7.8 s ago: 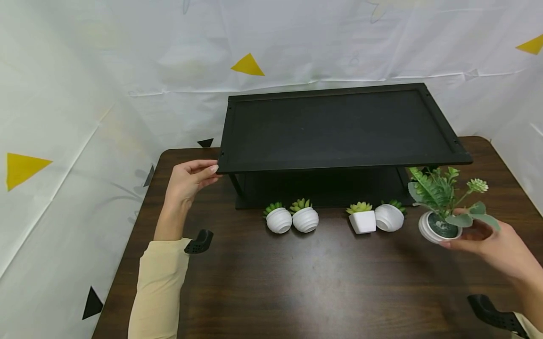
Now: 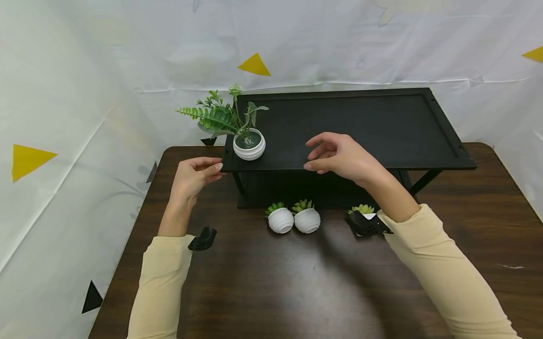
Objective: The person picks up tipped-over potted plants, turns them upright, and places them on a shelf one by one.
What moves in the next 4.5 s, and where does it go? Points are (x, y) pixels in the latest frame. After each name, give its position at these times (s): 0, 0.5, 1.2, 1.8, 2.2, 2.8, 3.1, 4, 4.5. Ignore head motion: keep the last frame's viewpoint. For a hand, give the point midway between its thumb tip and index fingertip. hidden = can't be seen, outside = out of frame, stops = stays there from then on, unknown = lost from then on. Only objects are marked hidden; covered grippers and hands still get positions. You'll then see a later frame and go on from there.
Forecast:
right hand: (306, 157) (325, 161) (348, 167) (369, 173) (386, 182) (402, 204) (404, 212) (394, 219) (393, 217)

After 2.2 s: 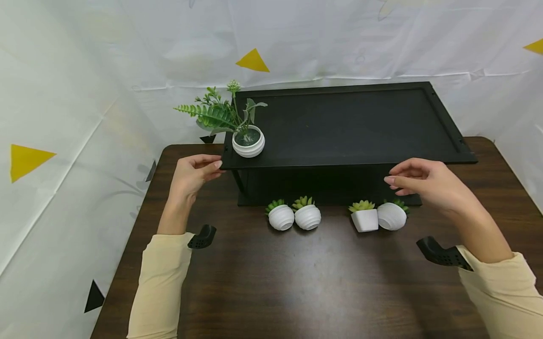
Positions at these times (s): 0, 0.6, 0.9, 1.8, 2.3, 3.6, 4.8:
right hand: (386, 178) (403, 200) (404, 208) (394, 215) (394, 213) (391, 218) (397, 215)

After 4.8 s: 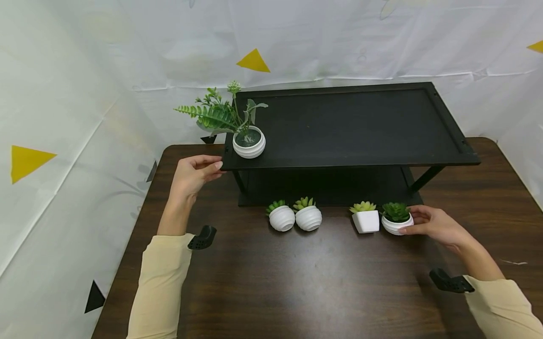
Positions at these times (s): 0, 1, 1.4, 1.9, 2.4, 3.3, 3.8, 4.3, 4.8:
green rosette succulent in round white pot: (396, 218) (398, 222) (398, 221) (397, 222) (403, 222) (404, 216) (398, 206) (390, 197) (378, 184)
right hand: (398, 217) (398, 219) (395, 220) (394, 220) (399, 220) (402, 216) (397, 206) (388, 198) (377, 188)

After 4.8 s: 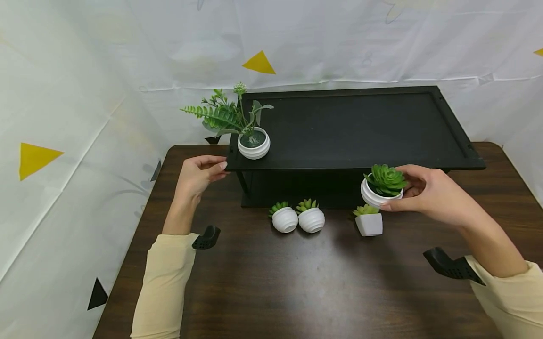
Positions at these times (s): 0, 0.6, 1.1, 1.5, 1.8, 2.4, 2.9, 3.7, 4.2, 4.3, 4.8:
green rosette succulent in round white pot: (383, 186) (368, 170) (356, 158) (348, 152) (338, 146) (322, 143) (312, 141) (300, 140) (293, 140) stops
right hand: (382, 190) (367, 174) (355, 161) (347, 156) (338, 153) (324, 147) (315, 142) (303, 142) (297, 144) stops

